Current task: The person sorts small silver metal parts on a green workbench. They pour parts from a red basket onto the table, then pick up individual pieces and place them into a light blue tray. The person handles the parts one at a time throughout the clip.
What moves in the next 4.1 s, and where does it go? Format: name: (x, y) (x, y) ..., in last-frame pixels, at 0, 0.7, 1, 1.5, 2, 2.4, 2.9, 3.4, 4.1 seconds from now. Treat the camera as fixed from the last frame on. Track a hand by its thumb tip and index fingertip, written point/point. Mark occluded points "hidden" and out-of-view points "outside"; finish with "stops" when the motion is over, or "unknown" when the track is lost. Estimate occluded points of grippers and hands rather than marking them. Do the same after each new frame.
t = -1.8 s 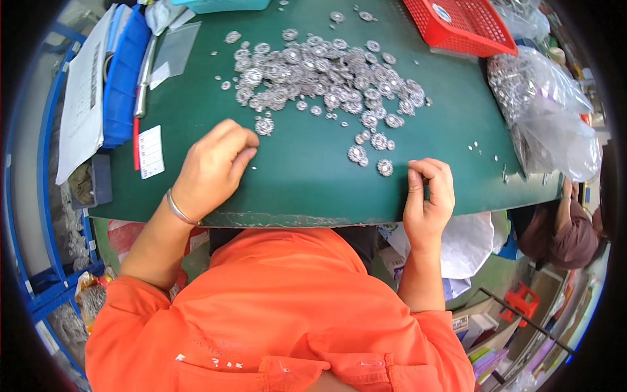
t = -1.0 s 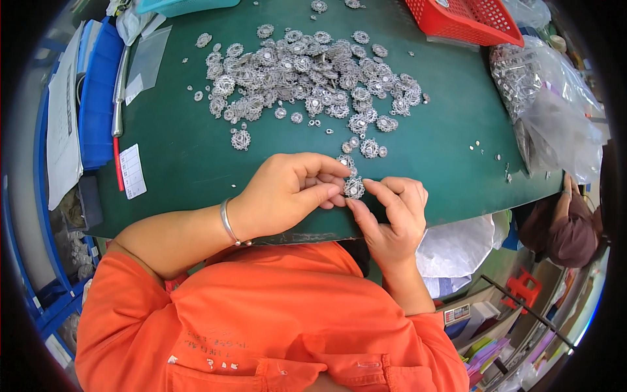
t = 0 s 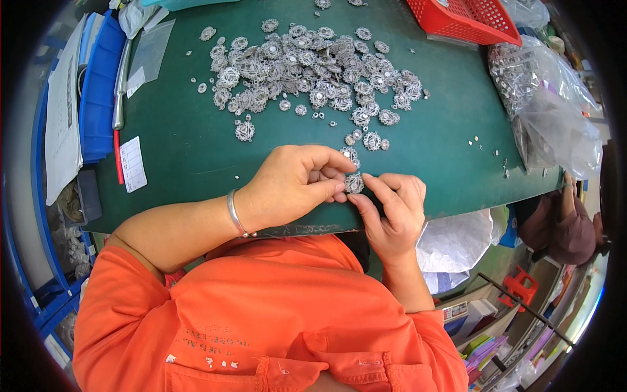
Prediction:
ornate round silver piece: (354, 182) (348, 187) (311, 198) stops
ornate round silver piece: (349, 155) (349, 155) (349, 155) (326, 175) (317, 171) (298, 159) stops
left hand: (338, 183)/(349, 171) (310, 160)/(319, 151) (300, 160)/(305, 153) (309, 169)/(321, 155) (303, 167)/(318, 156) (290, 159)/(303, 146) (287, 152)/(298, 146) (287, 154)/(297, 147) (273, 152)/(285, 147)
right hand: (352, 197)/(367, 177) (351, 197)/(359, 186) (336, 197)/(341, 187) (326, 187)/(337, 162) (344, 177)/(351, 167) (373, 143)/(366, 131) (392, 158)/(394, 148) (420, 167)/(424, 156) (416, 180)/(426, 166)

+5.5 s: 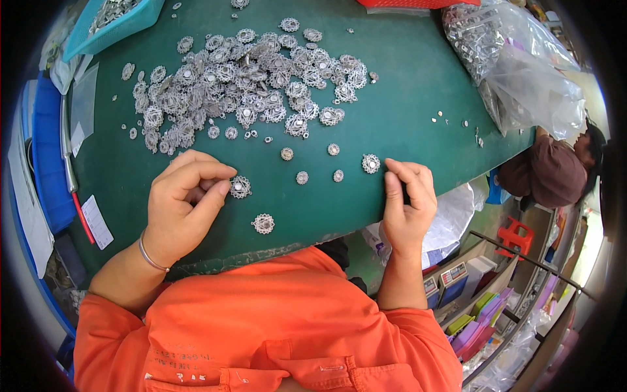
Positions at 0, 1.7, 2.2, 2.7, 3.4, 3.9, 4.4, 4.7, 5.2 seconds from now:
ornate round silver piece: (240, 186) (240, 186) (240, 186) (240, 186) (228, 192) (206, 219) stops
ornate round silver piece: (370, 164) hidden (261, 224) (247, 229) stops
ornate round silver piece: (180, 170) (180, 170) (180, 170) (180, 170) (180, 170) (180, 170) (180, 170) (180, 172) (230, 178)
left hand: (219, 183)/(229, 173) (144, 115)/(135, 89) (147, 115)/(136, 90) (144, 116)/(135, 90) (146, 119)/(135, 94) stops
right hand: (385, 175)/(389, 163) (273, 220)/(269, 212) (279, 206)/(266, 202) (293, 223)/(292, 204) (264, 191)/(255, 173) (298, 168)/(284, 161) (252, 216)/(243, 201) (209, 184)/(194, 171) (244, 163)/(237, 157)

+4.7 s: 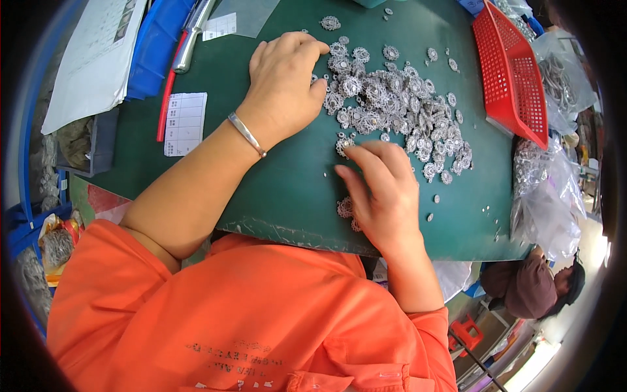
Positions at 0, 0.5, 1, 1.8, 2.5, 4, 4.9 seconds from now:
ornate round silver piece: (344, 147) (376, 179) (384, 189) hidden hidden hidden hidden
ornate round silver piece: hidden hidden hidden (413, 180) (381, 197) (353, 196) hidden
right hand: (350, 170)/(356, 155) (388, 173)/(380, 165) (390, 194)/(389, 183) (426, 180)/(423, 170) (392, 208)/(396, 200) (438, 152)/(444, 146) (404, 184)/(407, 178)

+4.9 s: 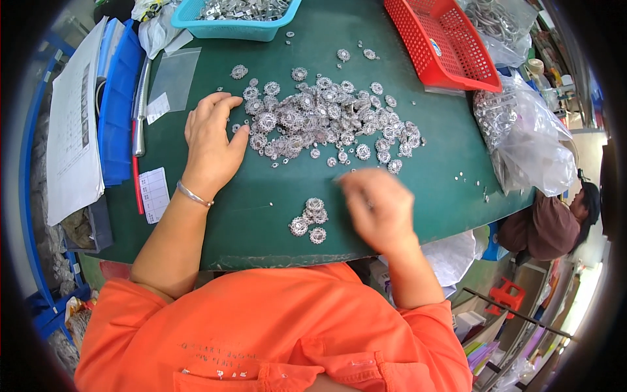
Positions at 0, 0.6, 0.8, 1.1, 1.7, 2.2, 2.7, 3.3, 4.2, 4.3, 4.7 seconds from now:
right hand: (350, 186)/(349, 180) (324, 216)/(316, 207) (366, 179)/(360, 170) (326, 200)/(322, 191) (334, 205)/(328, 203) (332, 202)/(328, 198) (388, 180)/(396, 172) (319, 198)/(315, 181) (319, 162)/(319, 153) (333, 167)/(334, 159) (417, 183)/(419, 176)

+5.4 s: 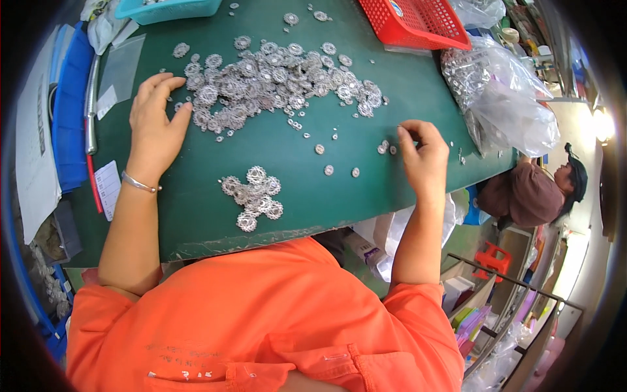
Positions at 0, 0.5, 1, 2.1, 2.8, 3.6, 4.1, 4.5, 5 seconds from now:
small silver disc: (356, 172) (354, 171) (391, 158) hidden hidden hidden hidden hidden hidden
right hand: (399, 132)/(401, 127) (359, 170)/(362, 159) (320, 171)/(326, 156) (350, 135)/(355, 128) (358, 141)/(362, 136) (337, 143)/(332, 134) (340, 152)/(338, 144) (320, 162)/(318, 150) (302, 138)/(300, 127)

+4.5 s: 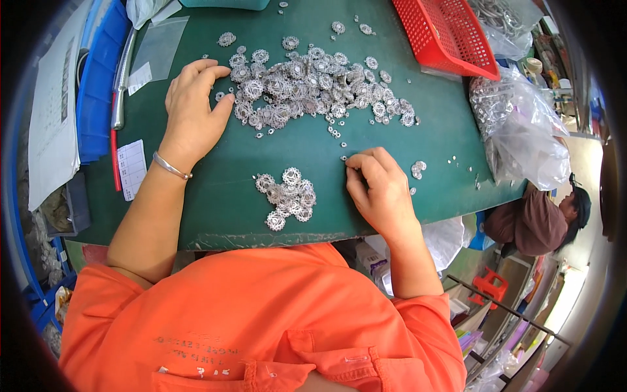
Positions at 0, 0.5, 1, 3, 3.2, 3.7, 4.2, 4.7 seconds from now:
pile of silver metal parts: (310, 86) (310, 86) (320, 89) (333, 72) stops
right hand: (352, 172)/(352, 161) (338, 146)/(338, 135) (401, 120)/(398, 113) (399, 141)/(399, 136) (408, 137)/(405, 129) (402, 124)/(398, 117) (392, 142)/(388, 134) (439, 112)/(440, 107)

